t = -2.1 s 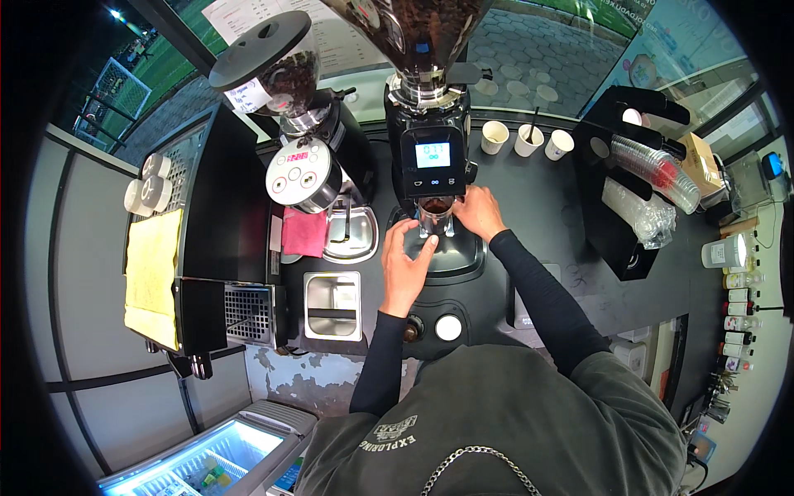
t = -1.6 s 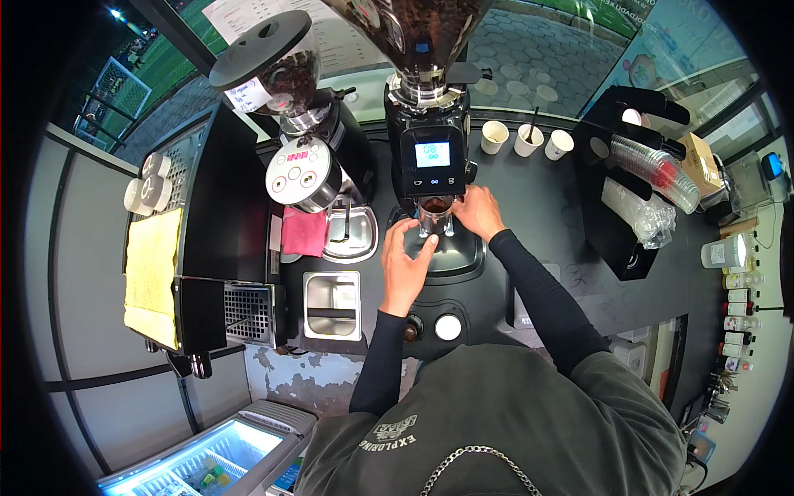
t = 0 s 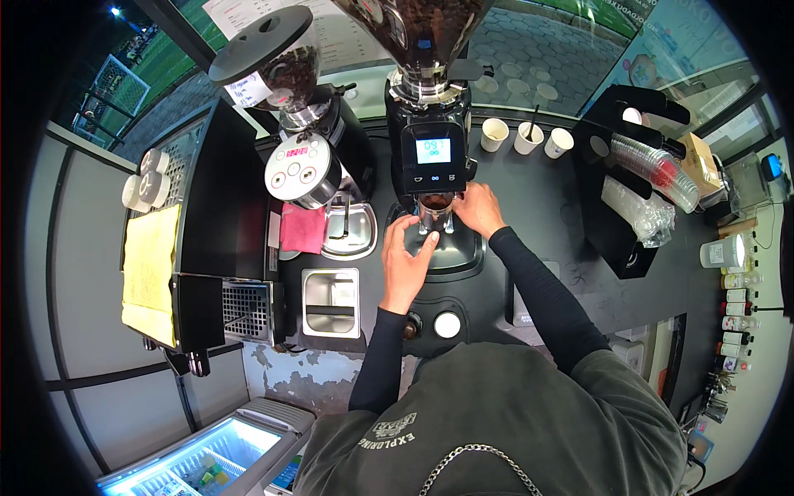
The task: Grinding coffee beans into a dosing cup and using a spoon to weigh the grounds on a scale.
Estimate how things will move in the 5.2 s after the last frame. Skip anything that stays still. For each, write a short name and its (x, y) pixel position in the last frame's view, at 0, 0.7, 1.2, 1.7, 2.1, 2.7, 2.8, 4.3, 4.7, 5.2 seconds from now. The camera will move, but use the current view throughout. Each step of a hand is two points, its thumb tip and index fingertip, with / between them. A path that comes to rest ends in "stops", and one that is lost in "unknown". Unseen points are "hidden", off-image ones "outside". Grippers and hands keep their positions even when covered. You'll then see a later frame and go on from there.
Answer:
metal dosing cup: (435, 206) (435, 206) (435, 206) (435, 206) (435, 206) (435, 206) (435, 206) (539, 288) (551, 289) (542, 287)
right hand: (454, 198)/(459, 197) (454, 198)/(460, 197) (453, 199)/(458, 197) (454, 198)/(458, 196) (453, 199)/(458, 196) (458, 200)/(472, 204) (464, 206)/(482, 213) (526, 305)/(544, 273) (540, 304)/(557, 275) (568, 306)/(579, 276)

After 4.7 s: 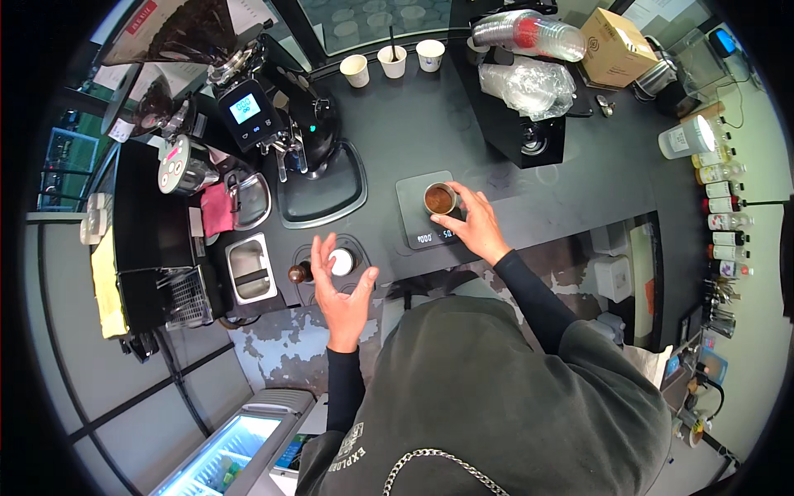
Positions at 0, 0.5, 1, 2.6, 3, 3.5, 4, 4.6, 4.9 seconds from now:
metal dosing cup: (439, 200) (429, 200) (429, 200) (314, 160) (307, 157) (300, 161) stops
left hand: (376, 267)/(315, 236) (386, 289)/(343, 268) (335, 254)/(324, 219) (310, 170)/(280, 163) stops
right hand: (435, 220)/(449, 185) (478, 216)/(479, 180) (480, 214)/(480, 179) (325, 146)/(322, 134) (334, 147)/(328, 133) (326, 150)/(324, 137) (322, 148)/(323, 137) (320, 146)/(323, 135) (322, 122)/(324, 114)

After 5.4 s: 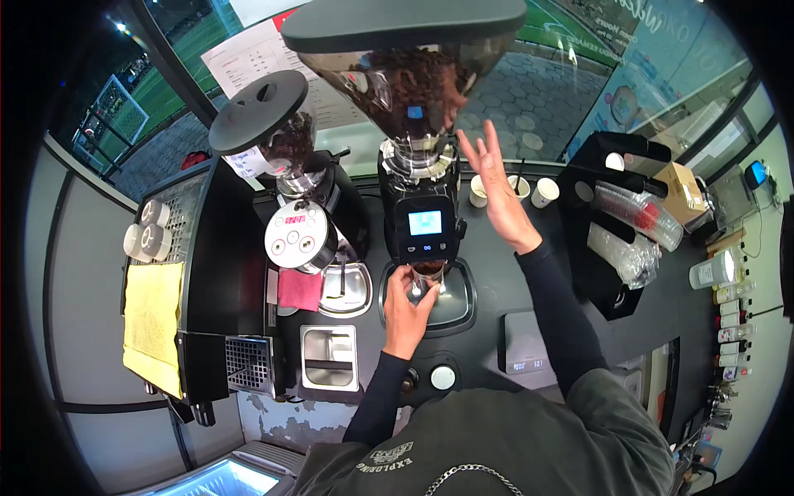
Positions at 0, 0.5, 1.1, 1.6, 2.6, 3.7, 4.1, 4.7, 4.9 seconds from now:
metal dosing cup: (428, 270) (476, 332) (541, 337) stops
black spoon: (519, 177) (519, 177) (519, 177) (519, 177) (519, 177) (517, 168) (652, 249) (550, 331) (548, 331)
left hand: (436, 288)/(407, 266) (468, 351)/(446, 312) (500, 365)/(475, 320) (500, 390)/(472, 361) (489, 385)/(483, 368) (435, 376)/(433, 360) (488, 381)/(489, 366) (514, 400)/(514, 385) (506, 404)/(505, 390)
right hand: (487, 157)/(490, 125) (473, 357)/(484, 309) (528, 351)/(546, 321) (585, 333)/(579, 320) (546, 234)/(542, 225) (516, 155)/(518, 155) (679, 252)/(664, 245) (554, 336)/(555, 330) (552, 334)/(551, 329)

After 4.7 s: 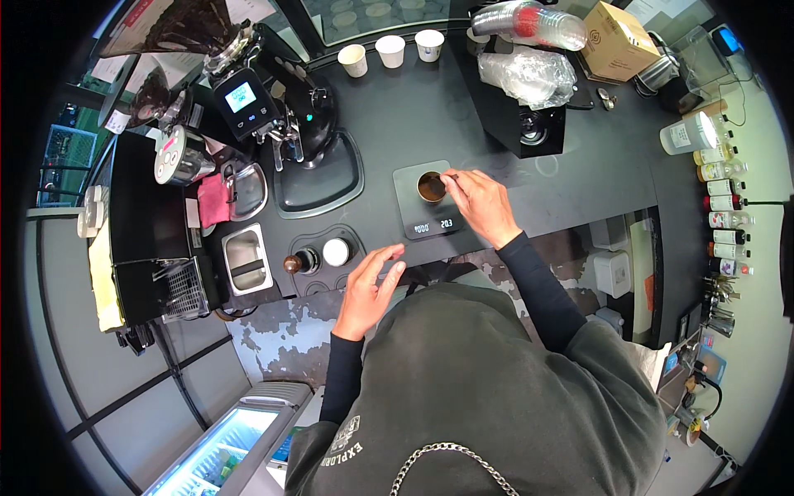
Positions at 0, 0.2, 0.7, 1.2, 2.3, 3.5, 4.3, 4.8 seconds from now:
black spoon: (447, 181) (445, 183) (451, 175) (455, 174) (461, 159) (464, 108) (466, 180) (467, 179)
left hand: (403, 266)/(400, 247) (395, 273)/(392, 255) (393, 265)/(391, 247) (391, 259)/(389, 240) (389, 255)/(387, 237) (351, 238)/(351, 223) (365, 240)/(365, 223) unknown
right hand: (445, 184)/(449, 178) (444, 182)/(446, 178) (462, 168)/(459, 167) (468, 165)/(465, 168) (484, 145)/(472, 156) (503, 103)/(483, 108) (487, 168)/(478, 175) (488, 168)/(480, 176)

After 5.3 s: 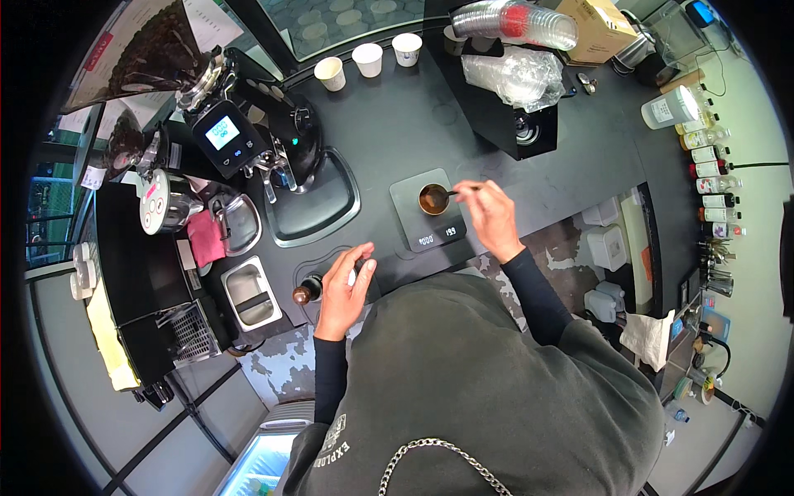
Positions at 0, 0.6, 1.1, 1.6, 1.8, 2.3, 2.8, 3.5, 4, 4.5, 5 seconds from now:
right hand: (473, 184)/(469, 184) (459, 199)/(458, 195) (456, 195)/(455, 191) (455, 192)/(453, 189) (456, 190)/(454, 187) (456, 188)/(452, 187) (468, 182)/(462, 182) (468, 181)/(464, 180) (449, 202)/(445, 197) stops

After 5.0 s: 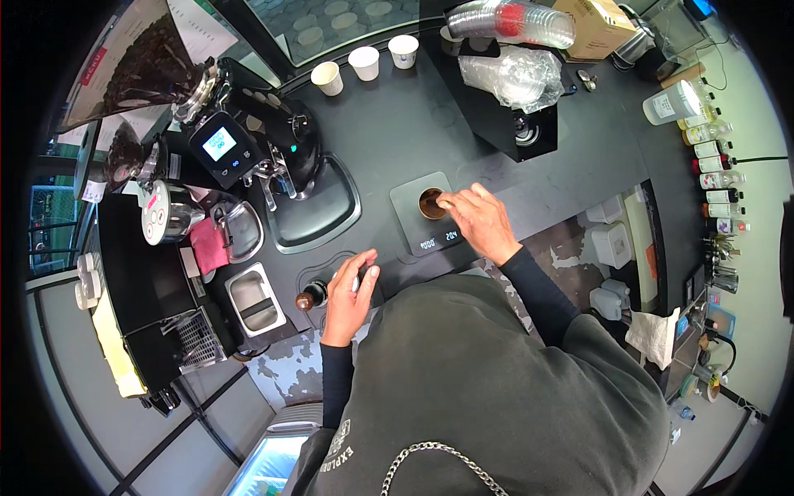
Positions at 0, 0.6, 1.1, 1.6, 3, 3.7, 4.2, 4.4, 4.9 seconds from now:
black spoon: (439, 201) (438, 203) (440, 202) (439, 202) (454, 189) (460, 186) (449, 193) (455, 189) (460, 188)
right hand: (450, 208)/(444, 202) (448, 212)/(442, 205) (448, 209)/(444, 201) (450, 212)/(442, 204) (470, 177)/(465, 183) (477, 174)/(476, 185) (455, 187)/(453, 188) (469, 178)/(465, 183) (477, 176)/(472, 182)

